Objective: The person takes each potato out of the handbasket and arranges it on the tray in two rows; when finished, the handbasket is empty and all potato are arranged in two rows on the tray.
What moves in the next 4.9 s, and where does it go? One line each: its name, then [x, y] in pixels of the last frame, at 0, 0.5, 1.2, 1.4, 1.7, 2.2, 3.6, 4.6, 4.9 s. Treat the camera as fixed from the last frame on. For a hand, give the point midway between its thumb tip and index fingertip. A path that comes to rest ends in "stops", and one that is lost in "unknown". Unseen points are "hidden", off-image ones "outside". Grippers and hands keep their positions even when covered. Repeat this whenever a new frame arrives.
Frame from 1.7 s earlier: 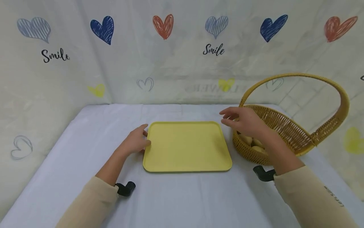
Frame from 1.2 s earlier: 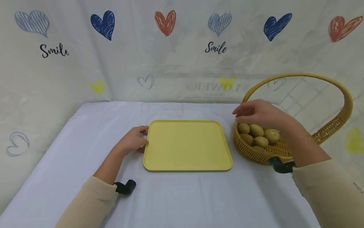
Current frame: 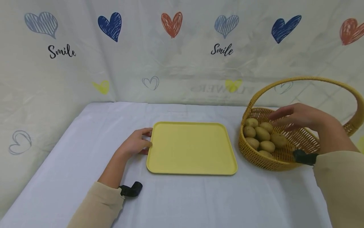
yellow-brown potato: [279, 140] [279, 140] [279, 140] [278, 141] [278, 141] [278, 135] [260, 122] [244, 119] [235, 120]
right hand: [276, 121] [280, 127] [281, 138] [280, 139] [280, 139] [283, 131] [268, 119] [252, 115] [243, 116]

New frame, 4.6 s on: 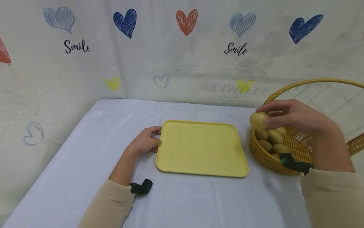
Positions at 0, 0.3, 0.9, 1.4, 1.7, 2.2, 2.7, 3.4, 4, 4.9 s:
yellow-brown potato: [259, 121] [250, 121] [228, 115] [218, 115] [213, 112] [203, 116] [193, 118] [180, 124] [172, 126] [173, 126]
right hand: [267, 117] [257, 118] [234, 113] [223, 112] [218, 110] [208, 113] [197, 117] [183, 122] [176, 123] [181, 121]

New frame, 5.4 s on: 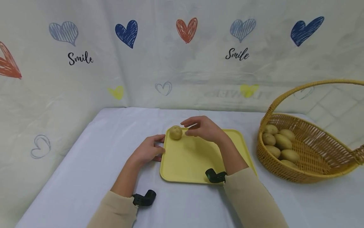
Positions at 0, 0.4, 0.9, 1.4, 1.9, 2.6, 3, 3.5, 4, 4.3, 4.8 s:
right hand: [188, 129] [194, 129] [201, 130] [209, 130] [216, 129] [229, 124] [238, 122] [258, 121] [274, 121] [279, 125] [287, 135]

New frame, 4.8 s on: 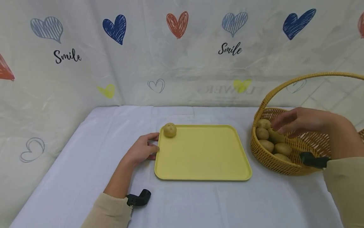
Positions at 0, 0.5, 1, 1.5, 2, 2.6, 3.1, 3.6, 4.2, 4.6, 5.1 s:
yellow-brown potato: [283, 149] [283, 149] [283, 149] [283, 149] [282, 147] [282, 143] [278, 137] [275, 135] [266, 135] [262, 133] [257, 133]
right hand: [281, 130] [286, 140] [288, 144] [285, 148] [287, 147] [287, 141] [283, 135] [280, 132] [273, 132] [270, 131] [264, 130]

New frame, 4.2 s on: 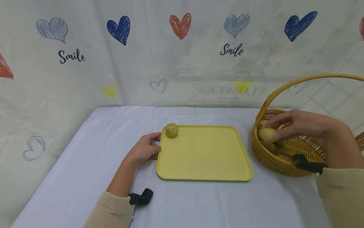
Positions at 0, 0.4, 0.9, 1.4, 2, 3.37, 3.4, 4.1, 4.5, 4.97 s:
yellow-brown potato: [268, 135] [264, 133] [260, 132] [248, 131] [232, 131] [205, 129] [205, 129] [193, 132] [190, 131] [189, 132]
right hand: [274, 133] [271, 131] [266, 130] [254, 128] [238, 130] [210, 128] [210, 127] [198, 130] stops

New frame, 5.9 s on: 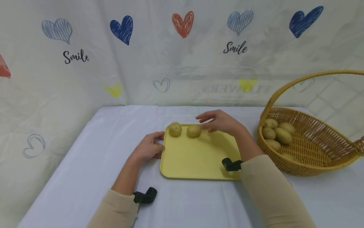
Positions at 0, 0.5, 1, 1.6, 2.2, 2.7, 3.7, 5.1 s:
right hand: [203, 123] [205, 119] [212, 119] [220, 117] [230, 114] [237, 117] [262, 122] [293, 137]

